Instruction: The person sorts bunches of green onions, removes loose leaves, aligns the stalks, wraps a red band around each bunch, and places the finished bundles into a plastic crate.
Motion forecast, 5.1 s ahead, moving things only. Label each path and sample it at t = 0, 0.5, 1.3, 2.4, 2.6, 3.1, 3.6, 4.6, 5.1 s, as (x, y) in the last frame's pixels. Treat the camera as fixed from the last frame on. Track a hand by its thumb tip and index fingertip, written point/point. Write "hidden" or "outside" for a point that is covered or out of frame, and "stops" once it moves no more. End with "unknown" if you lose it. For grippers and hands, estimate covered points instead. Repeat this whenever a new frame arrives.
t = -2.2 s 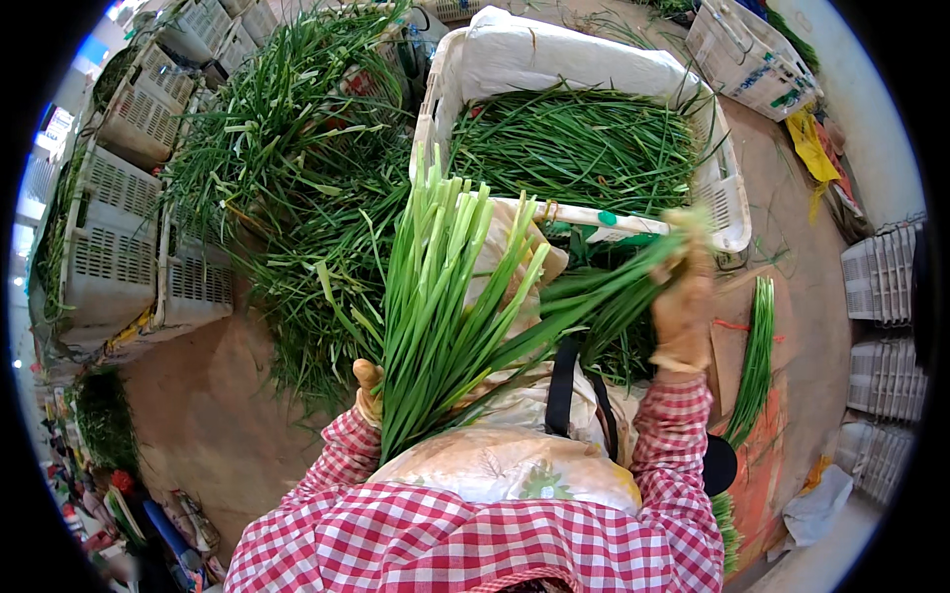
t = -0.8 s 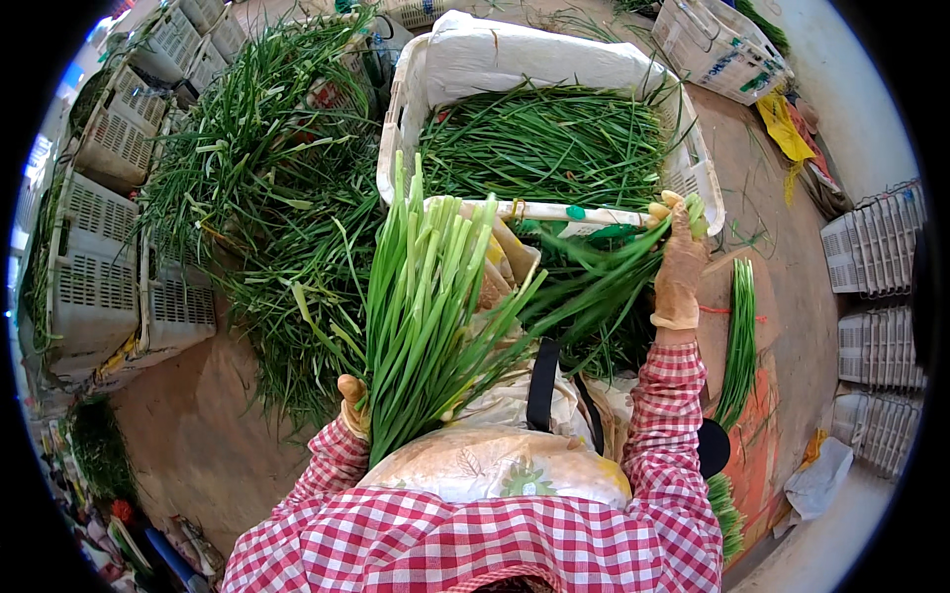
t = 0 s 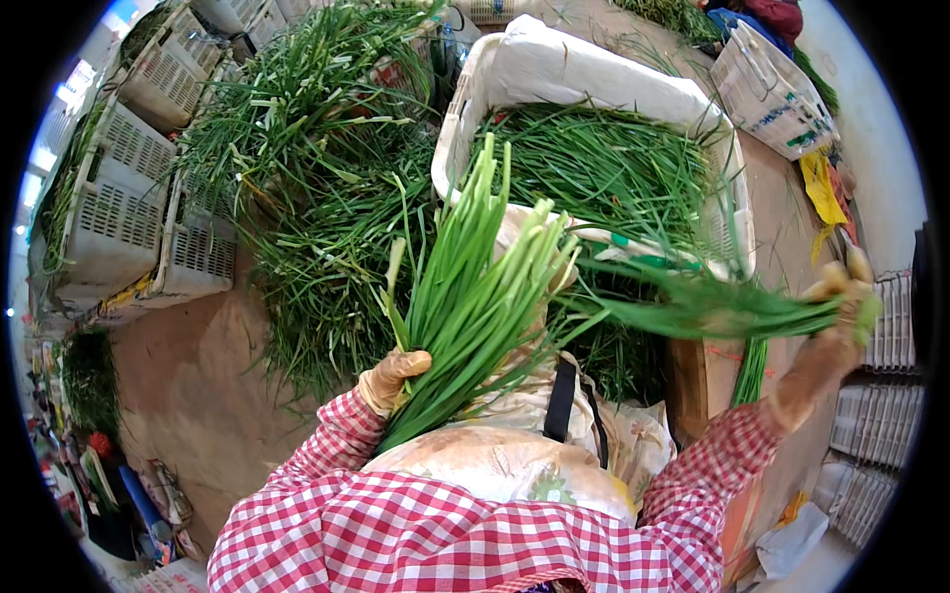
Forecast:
bunch of green onions: (472, 304) (550, 308) (616, 346) (558, 338) (553, 342) (720, 284) (632, 330) (568, 108) (640, 182)
left hand: (424, 361)/(459, 330) (509, 391)/(480, 268) (526, 364)/(529, 307) (410, 341)/(433, 371) (373, 324)/(394, 352) (247, 263)/(250, 238) (667, 206)/(701, 179) outside (677, 317)/(690, 322)
right hand: (860, 286)/(852, 255) (614, 268)/(590, 266) (707, 297)/(700, 231) (670, 219)/(643, 208) (653, 219)/(628, 208) (829, 188)/(815, 187) (696, 195)/(679, 169) (805, 242)/(798, 211) (720, 305)/(712, 293)

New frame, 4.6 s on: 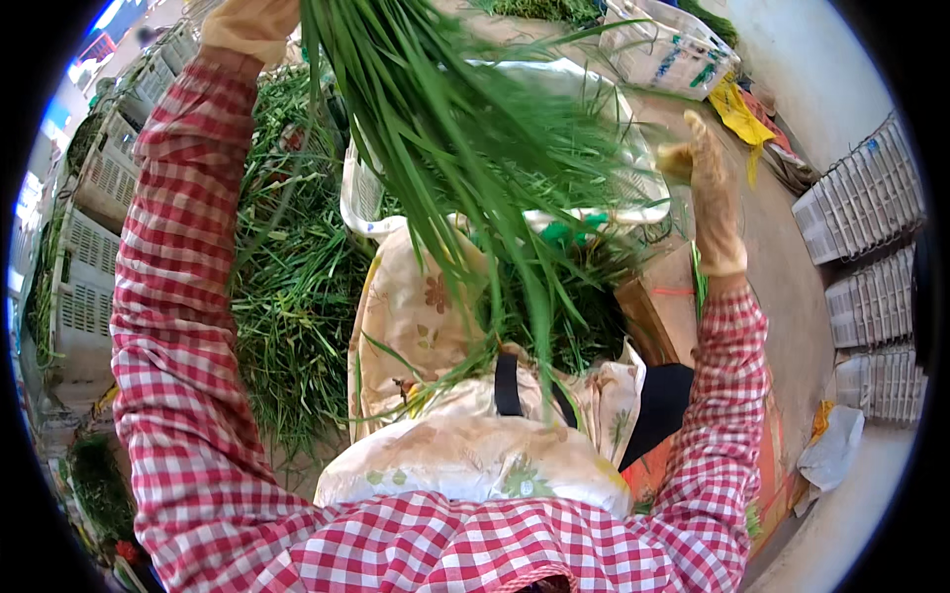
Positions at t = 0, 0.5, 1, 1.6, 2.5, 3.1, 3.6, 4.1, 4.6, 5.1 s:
bunch of green onions: (438, 111) (518, 150) (509, 231) (557, 100) (650, 77) (622, 204) (723, 165) (798, 231) (715, 294) (718, 321)
left hand: (336, 38)/(338, 26) (600, 261)/(614, 261) (556, 357)/(574, 354) (582, 114)/(596, 105) outside (578, 41)/(596, 44) (733, 109)/(736, 79) (780, 160)/(771, 152) (481, 85)/(501, 98) (421, 129)/(425, 141)
right hand: (698, 135)/(686, 115) (652, 241)/(643, 236) (530, 280)/(580, 250) (660, 251)/(657, 247) (793, 280)/(795, 267) (647, 240)/(667, 176) (611, 194)/(719, 115) (795, 269)/(815, 242) (698, 292)/(740, 277) (709, 292)/(742, 273)

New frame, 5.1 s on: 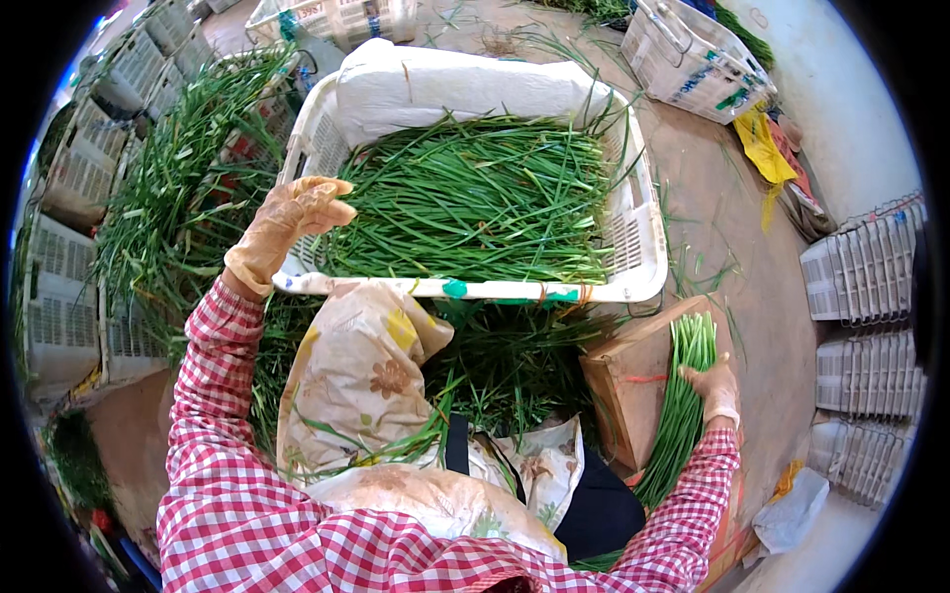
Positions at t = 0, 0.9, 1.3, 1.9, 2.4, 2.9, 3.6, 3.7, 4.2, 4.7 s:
bunch of green onions: hidden (496, 262) (503, 258) (514, 270) (529, 216) (351, 93) (377, 156) (408, 192) (644, 373) (614, 418)
left hand: (328, 187)/(346, 188) (523, 306)/(534, 264) (520, 287)/(538, 225) (529, 271)/(543, 239) (515, 252)/(525, 209) (346, 84)/(365, 66) (328, 131)/(387, 95) (351, 177)/(412, 133) (476, 451)/(548, 454) (476, 500)/(491, 487)
right hand: (682, 368)/(726, 350) (643, 285)/(642, 269) (641, 285)/(642, 271) (643, 284)/(640, 269) (642, 289)/(652, 274) (644, 287)/(647, 274) (424, 404)/(538, 253) (483, 380)/(584, 274) (755, 340)/(737, 267) (709, 403)/(706, 398)

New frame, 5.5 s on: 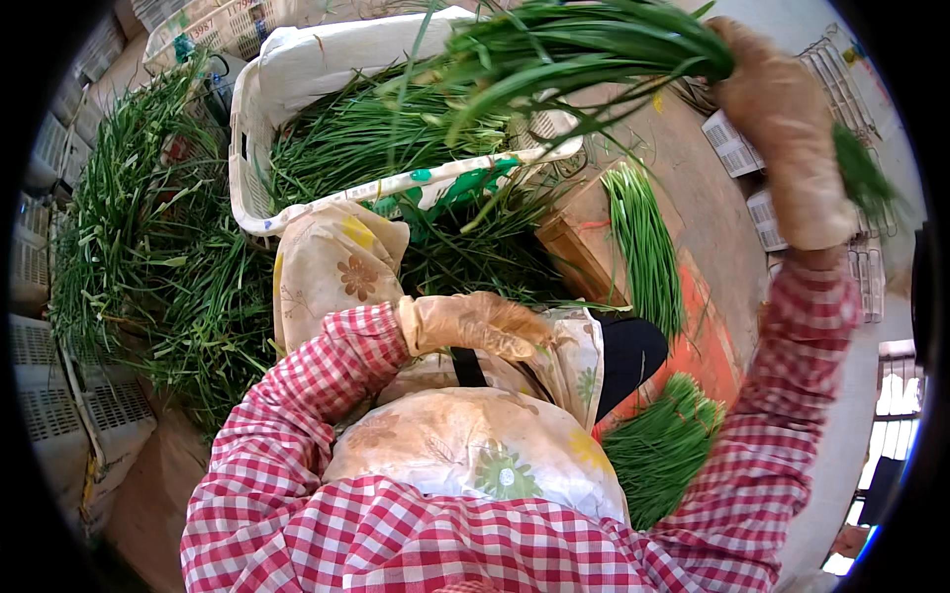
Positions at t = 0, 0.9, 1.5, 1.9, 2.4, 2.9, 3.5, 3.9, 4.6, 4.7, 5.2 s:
bunch of green onions: (609, 44) (393, 140) (372, 319) (350, 307) (328, 317) (323, 316) (296, 334) (296, 330) (299, 331) (302, 331) (312, 322)
left hand: (530, 351)/(556, 325) (388, 223)/(430, 217) (349, 420)/(358, 379) (337, 418)/(342, 382) (310, 410)/(321, 404) (296, 417)/(315, 400) (297, 416)/(321, 398) (296, 410)/(323, 394) (294, 398)/(326, 381) (295, 396)/(327, 379) (290, 395)/(332, 360)
right hand: (713, 65)/(705, 36) (562, 240)/(505, 207) (537, 131)/(504, 137) (463, 224)/(461, 224) (606, 179)/(606, 173) (416, 250)/(437, 245) (468, 262)/(459, 262) (491, 242)/(482, 239) (456, 273)/(457, 267) (462, 275)/(462, 271) (536, 193)/(539, 205)

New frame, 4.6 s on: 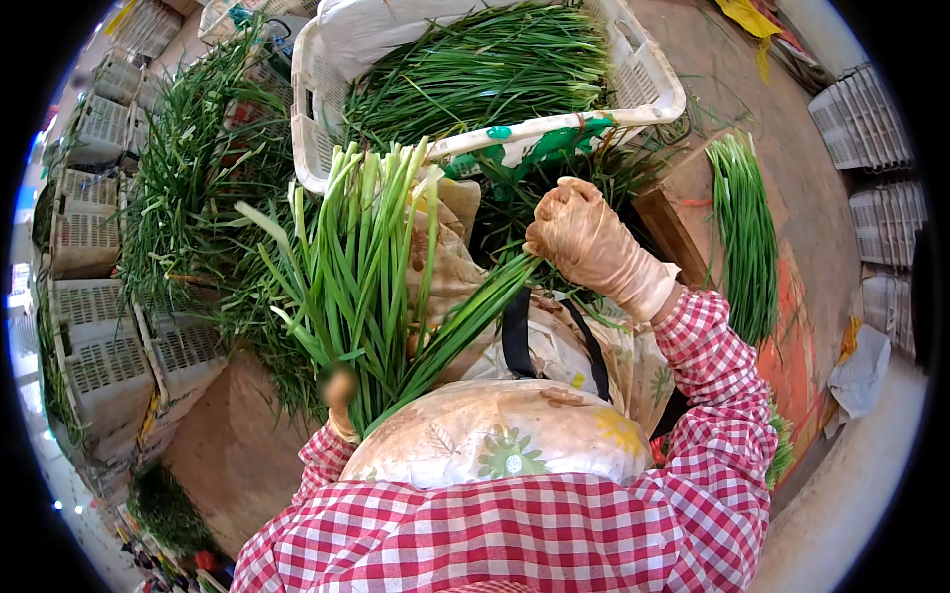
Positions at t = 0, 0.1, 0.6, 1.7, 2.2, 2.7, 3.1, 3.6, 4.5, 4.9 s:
bunch of green onions: (368, 289) (372, 289) (378, 285) (373, 294) (378, 295) (382, 290) (387, 286) (389, 287) (389, 287) (403, 285)
left hand: (356, 356)/(392, 340) (357, 354)/(394, 338) (346, 357)/(397, 323) (340, 369)/(407, 334) (348, 366)/(408, 327) (352, 357)/(403, 341) (358, 367)/(396, 353) (364, 374)/(392, 366) (372, 375)/(385, 377) (378, 378)/(386, 384)
right hand: (535, 247)/(537, 240) (542, 249)/(543, 245) (635, 162)/(638, 175) (532, 234)/(524, 214) (667, 167)/(676, 167) (558, 216)/(555, 204) (540, 245)/(536, 238) (531, 273)/(542, 273) (624, 264)/(641, 265) (520, 274)/(499, 231)

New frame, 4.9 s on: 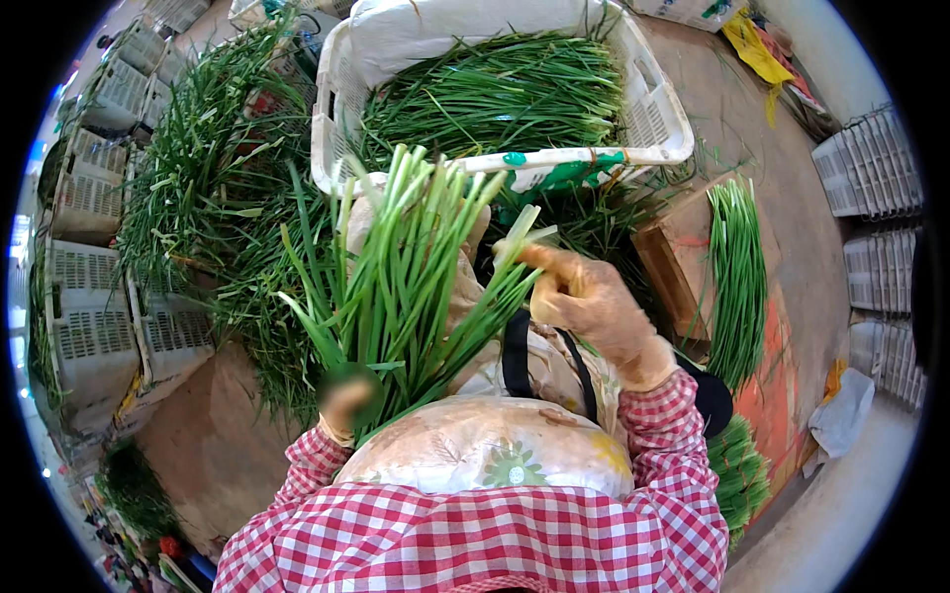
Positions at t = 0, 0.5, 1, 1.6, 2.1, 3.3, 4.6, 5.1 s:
bunch of green onions: (404, 296) (425, 285) (419, 294) (441, 300) (460, 312) (505, 286) (462, 297) (447, 297)
left hand: (370, 385)/(377, 391) (398, 402)/(404, 388) (402, 383)/(405, 354) (409, 383)/(415, 343) (414, 397)/(415, 340) (407, 344)/(399, 277) (414, 315)/(420, 292) (404, 320)/(412, 292)
right hand: (531, 298)/(511, 255) (713, 169)/(716, 159) (488, 323)/(482, 314) (484, 289)/(503, 273) (486, 230)/(472, 172) (515, 255)/(466, 230) (775, 177)/(760, 178) (440, 298)/(463, 296)

